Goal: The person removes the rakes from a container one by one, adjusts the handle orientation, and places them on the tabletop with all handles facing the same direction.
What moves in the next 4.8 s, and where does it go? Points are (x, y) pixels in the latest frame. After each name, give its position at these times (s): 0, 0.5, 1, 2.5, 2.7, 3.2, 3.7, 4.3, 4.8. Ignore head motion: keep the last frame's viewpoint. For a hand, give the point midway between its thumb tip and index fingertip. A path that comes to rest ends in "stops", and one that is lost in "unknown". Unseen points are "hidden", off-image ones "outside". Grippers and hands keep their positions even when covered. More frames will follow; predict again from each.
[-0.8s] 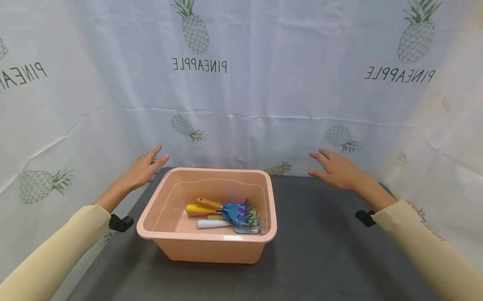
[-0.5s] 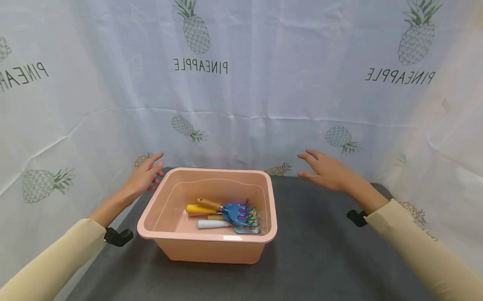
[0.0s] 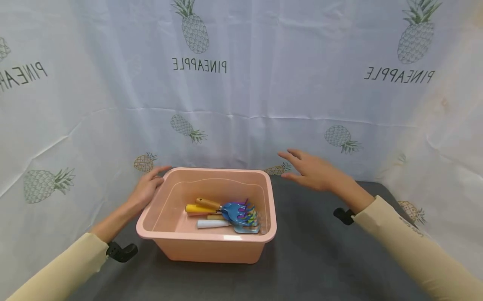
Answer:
right hand: (281, 165) (258, 166) (226, 173) (203, 192) (202, 195) (202, 198) (200, 202) (204, 208) (206, 210)

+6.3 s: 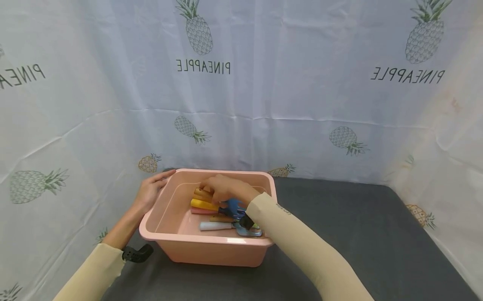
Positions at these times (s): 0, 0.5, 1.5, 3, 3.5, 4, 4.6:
blue hand rake with wooden handle: (221, 201) (218, 199) (221, 186) (283, 173) (301, 178) (310, 186) (313, 201)
right hand: (206, 200) (201, 196) (199, 183) (260, 168) (279, 173) (291, 181) (296, 197)

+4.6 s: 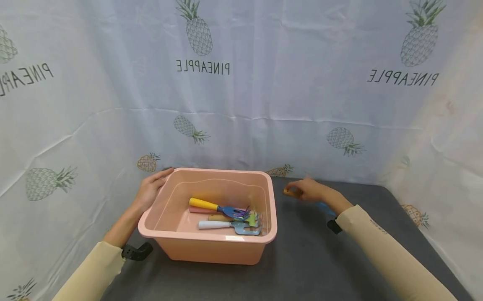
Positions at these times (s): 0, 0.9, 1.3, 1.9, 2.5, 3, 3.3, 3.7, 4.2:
right hand: (294, 197) (292, 202) (292, 203) (291, 202) (289, 202) (289, 185) (277, 172) (246, 170) (213, 176)

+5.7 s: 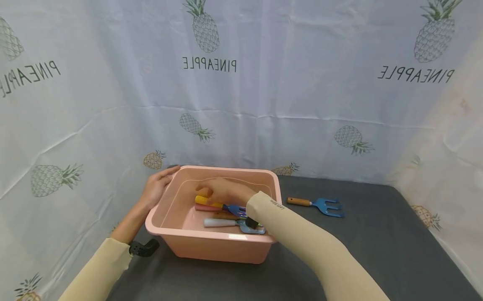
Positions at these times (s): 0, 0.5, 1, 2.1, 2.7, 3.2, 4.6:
blue hand rake with yellow handle: (225, 207) (225, 207) (225, 207) (225, 205) (223, 202) (222, 196) (245, 175)
right hand: (200, 198) (197, 202) (192, 201) (200, 201) (198, 201) (197, 193) (213, 172)

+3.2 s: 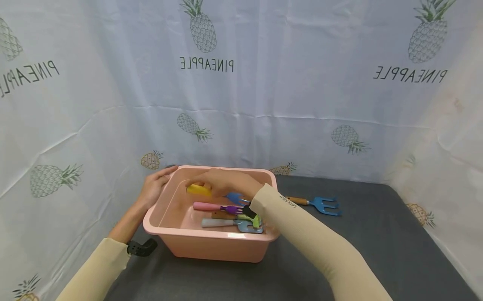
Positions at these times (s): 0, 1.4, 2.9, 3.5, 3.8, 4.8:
blue hand rake with yellow handle: (220, 195) (242, 174) (297, 178) (315, 184) (321, 189) (331, 218)
right hand: (195, 192) (210, 171) (264, 170) (286, 175) (292, 178) (308, 208)

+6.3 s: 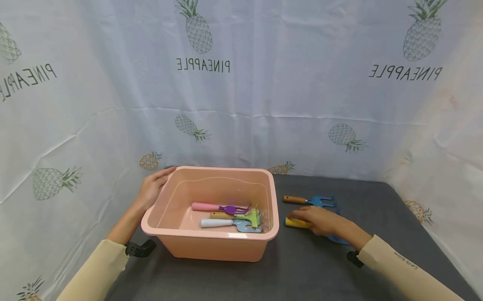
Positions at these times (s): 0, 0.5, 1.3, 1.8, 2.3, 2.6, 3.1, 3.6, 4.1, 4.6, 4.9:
right hand: (299, 225) (299, 225) (301, 197) (285, 179) (249, 173) (231, 175) (210, 181) (199, 192) (191, 201) (192, 208) (193, 210)

